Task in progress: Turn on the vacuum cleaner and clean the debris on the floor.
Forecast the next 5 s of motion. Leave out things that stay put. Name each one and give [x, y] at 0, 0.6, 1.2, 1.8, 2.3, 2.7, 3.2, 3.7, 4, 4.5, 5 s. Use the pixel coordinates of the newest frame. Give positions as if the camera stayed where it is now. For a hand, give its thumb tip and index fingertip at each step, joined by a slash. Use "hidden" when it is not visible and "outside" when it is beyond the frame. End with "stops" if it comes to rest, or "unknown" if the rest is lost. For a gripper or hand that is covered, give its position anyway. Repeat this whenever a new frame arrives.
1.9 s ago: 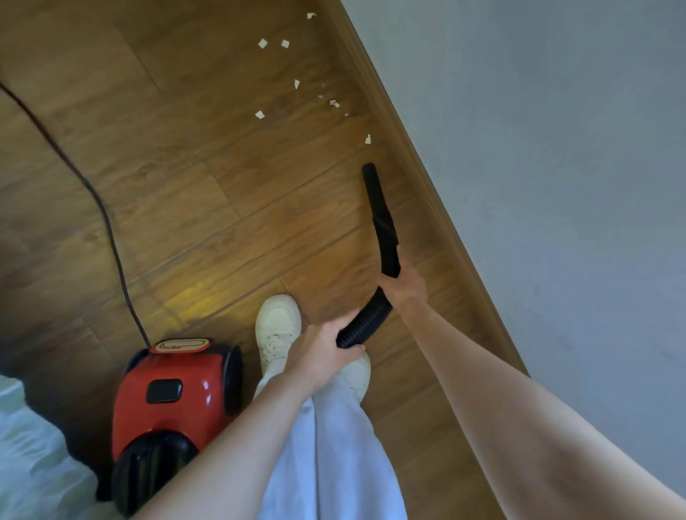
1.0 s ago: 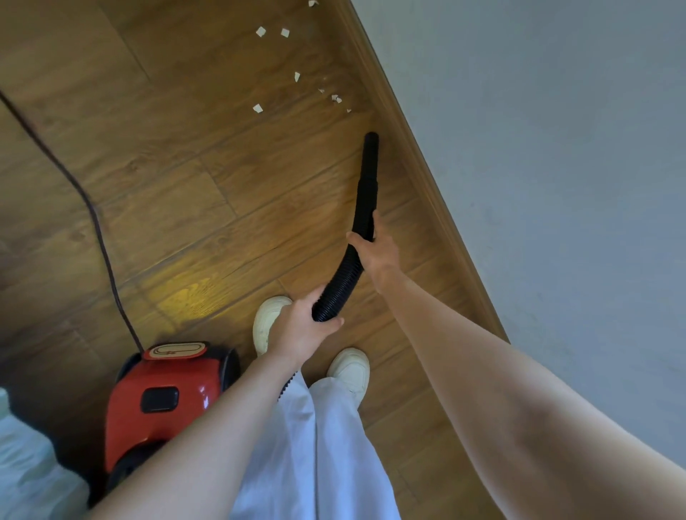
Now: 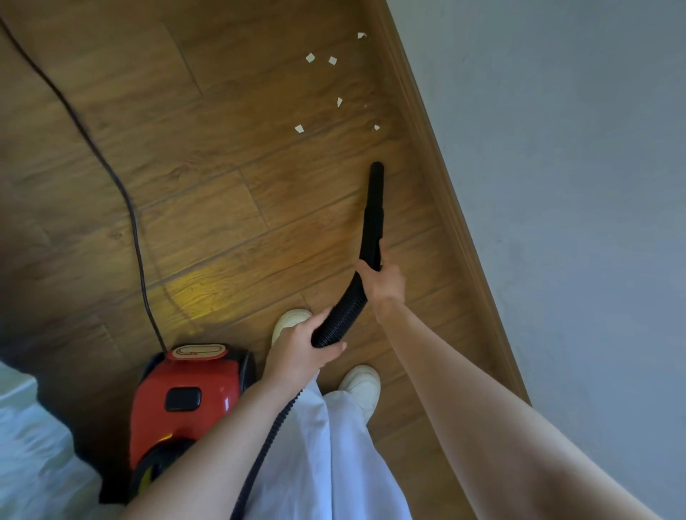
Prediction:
black vacuum hose with nozzle: [371, 247] [369, 206] [301, 211] [320, 229] [321, 213] [375, 194] [330, 165] [320, 127] [328, 98] [352, 122] [375, 134]
red canister vacuum cleaner: [184, 420] [184, 420] [184, 420] [184, 420] [184, 420] [184, 420] [184, 420] [184, 420] [169, 367] [165, 340] [165, 340]
left hand: [346, 343]/[339, 306] [349, 296]/[338, 260] [298, 307]/[290, 268] [308, 329]/[303, 291] [309, 309]/[300, 272] [355, 284]/[349, 248] [322, 262]/[304, 226] [320, 223]/[298, 191] [327, 185]/[309, 154] [349, 209]/[330, 176] [349, 216]/[336, 181]
right hand: [359, 260]/[382, 241] [357, 218]/[380, 202] [293, 223]/[316, 198] [315, 245]/[338, 221] [315, 226]/[335, 202] [366, 207]/[386, 191] [321, 182]/[344, 161] [313, 146]/[334, 125] [317, 116]/[338, 97] [344, 142]/[362, 126] [364, 151]/[387, 136]

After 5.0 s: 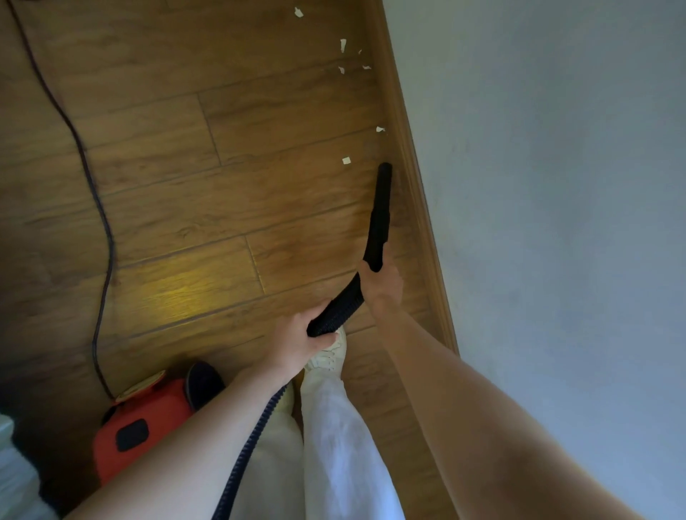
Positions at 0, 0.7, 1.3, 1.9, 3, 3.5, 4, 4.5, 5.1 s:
black vacuum hose with nozzle: [375, 250] [366, 242] [332, 238] [336, 229] [321, 116] [323, 118] [301, 94] [267, 63] [285, 62]
red canister vacuum cleaner: [150, 429] [150, 429] [150, 429] [150, 429] [75, 315] [81, 301] stops
left hand: [338, 334]/[332, 293] [340, 332]/[331, 292] [313, 330]/[308, 293] [317, 321]/[306, 279] [256, 179]/[262, 147] [264, 186]/[271, 153] [253, 167]/[254, 131] [240, 144]/[230, 110] [251, 135]/[243, 102]
right hand: [363, 258]/[388, 242] [354, 253]/[378, 232] [324, 246]/[348, 222] [327, 237]/[350, 214] [310, 130]/[345, 121] [311, 134]/[346, 121] [292, 111]/[324, 99] [263, 85]/[290, 64] [279, 82]/[306, 69]

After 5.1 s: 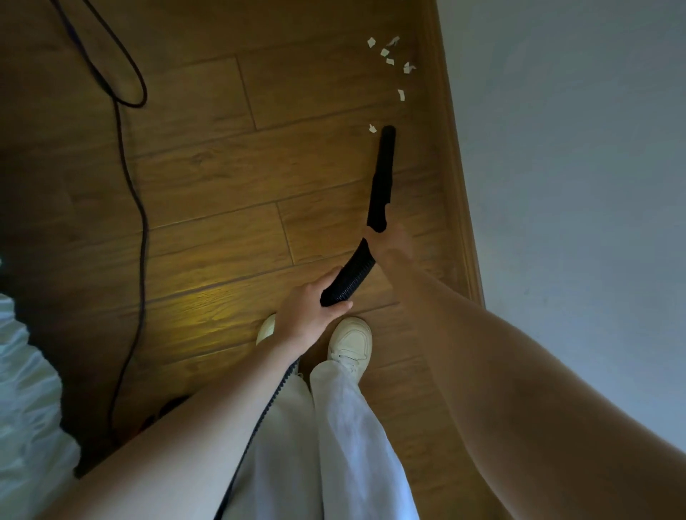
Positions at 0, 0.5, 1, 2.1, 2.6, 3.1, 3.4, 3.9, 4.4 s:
black vacuum hose with nozzle: [377, 217] [374, 221] [369, 178] [370, 156] [375, 124] [370, 115] [338, 100] [366, 111] [388, 25]
red canister vacuum cleaner: [161, 418] [161, 418] [211, 441] [166, 383] [183, 352] [183, 352] [183, 352] [183, 352] hidden
left hand: [353, 300]/[343, 261] [345, 307]/[337, 267] [334, 257]/[325, 216] [317, 225]/[319, 188] [326, 195]/[329, 157] [321, 186]/[326, 148] [291, 176]/[290, 136] [311, 176]/[313, 135] [346, 104]/[348, 57]
right hand: [366, 224]/[388, 205] [363, 230]/[389, 208] [355, 184]/[380, 169] [356, 167]/[380, 158] [364, 134]/[387, 127] [357, 124]/[378, 122] [323, 110]/[352, 103] [354, 119]/[380, 123] [377, 38]/[392, 44]

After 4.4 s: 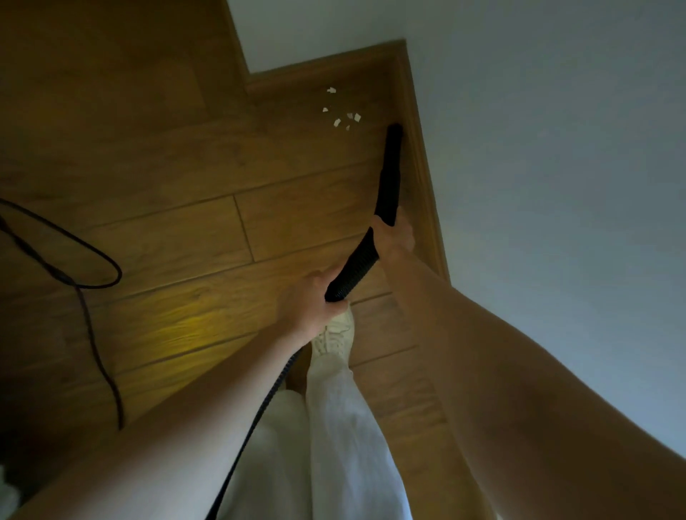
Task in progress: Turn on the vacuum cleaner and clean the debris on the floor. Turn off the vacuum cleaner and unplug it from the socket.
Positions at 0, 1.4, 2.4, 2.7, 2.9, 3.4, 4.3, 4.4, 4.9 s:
black vacuum hose with nozzle: [386, 212] [320, 190] [326, 175] [362, 178] [351, 180] [352, 190] outside outside outside
left hand: [349, 296]/[349, 249] [320, 288]/[305, 241] [317, 268]/[301, 225] [351, 270]/[337, 225] [344, 274]/[330, 230] [349, 302]/[331, 249] outside outside outside
right hand: [375, 216]/[387, 209] [314, 201]/[324, 186] [318, 187]/[326, 174] [356, 189]/[365, 176] [344, 192]/[354, 178] [344, 204]/[355, 180] outside outside outside

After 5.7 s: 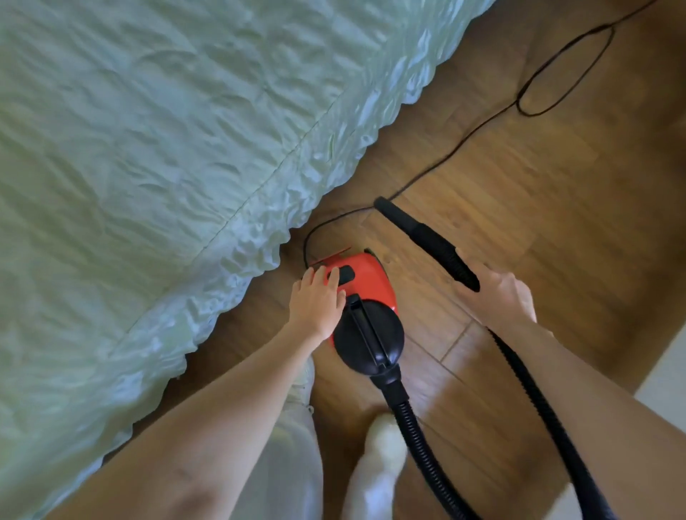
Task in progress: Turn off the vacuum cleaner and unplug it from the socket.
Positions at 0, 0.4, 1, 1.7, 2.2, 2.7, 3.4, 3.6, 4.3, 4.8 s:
black vacuum hose with nozzle: [461, 271] [426, 287] [419, 279] [448, 292] [435, 309] [507, 308] [637, 299] stops
left hand: [343, 287]/[334, 265] [353, 279]/[343, 269] [381, 307]/[349, 267] [374, 306]/[359, 277] [378, 315]/[371, 289] [385, 301]/[377, 275] [544, 491]/[520, 347] outside unknown
right hand: [457, 279]/[462, 248] [420, 291]/[424, 264] [414, 283]/[417, 256] [445, 298]/[448, 268] [433, 318]/[437, 296] [461, 288]/[465, 266] outside outside unknown

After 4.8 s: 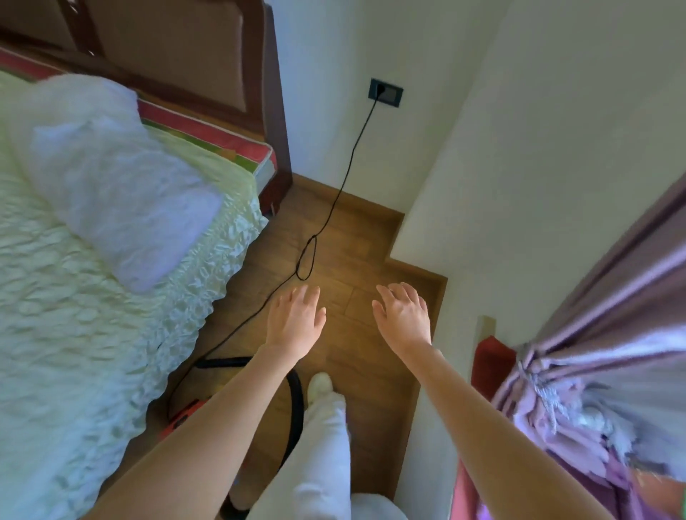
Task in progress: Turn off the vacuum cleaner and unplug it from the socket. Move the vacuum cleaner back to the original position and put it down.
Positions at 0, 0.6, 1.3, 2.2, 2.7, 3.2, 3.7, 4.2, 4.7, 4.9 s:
black power plug with cord: [381, 89] [381, 89] [381, 89] [380, 90] [380, 90] [368, 121] [365, 111] [325, 171] [275, 236] [253, 272]
left hand: [323, 308]/[315, 288] [343, 163]/[337, 153] [356, 90]/[357, 67] [364, 81]/[359, 58] [364, 81]/[358, 58] [367, 83]/[359, 58] [347, 108]/[346, 91] [294, 209]/[287, 204] [270, 298]/[254, 294] [250, 331]/[237, 332]
right hand: [378, 300]/[381, 287] [379, 156]/[381, 153] [375, 102]/[381, 99] [377, 96]/[379, 103] [382, 97]/[382, 101] [370, 127]/[367, 132] [364, 119]/[362, 124] [325, 181]/[325, 191] [279, 245]/[287, 255] [257, 279]/[266, 288]

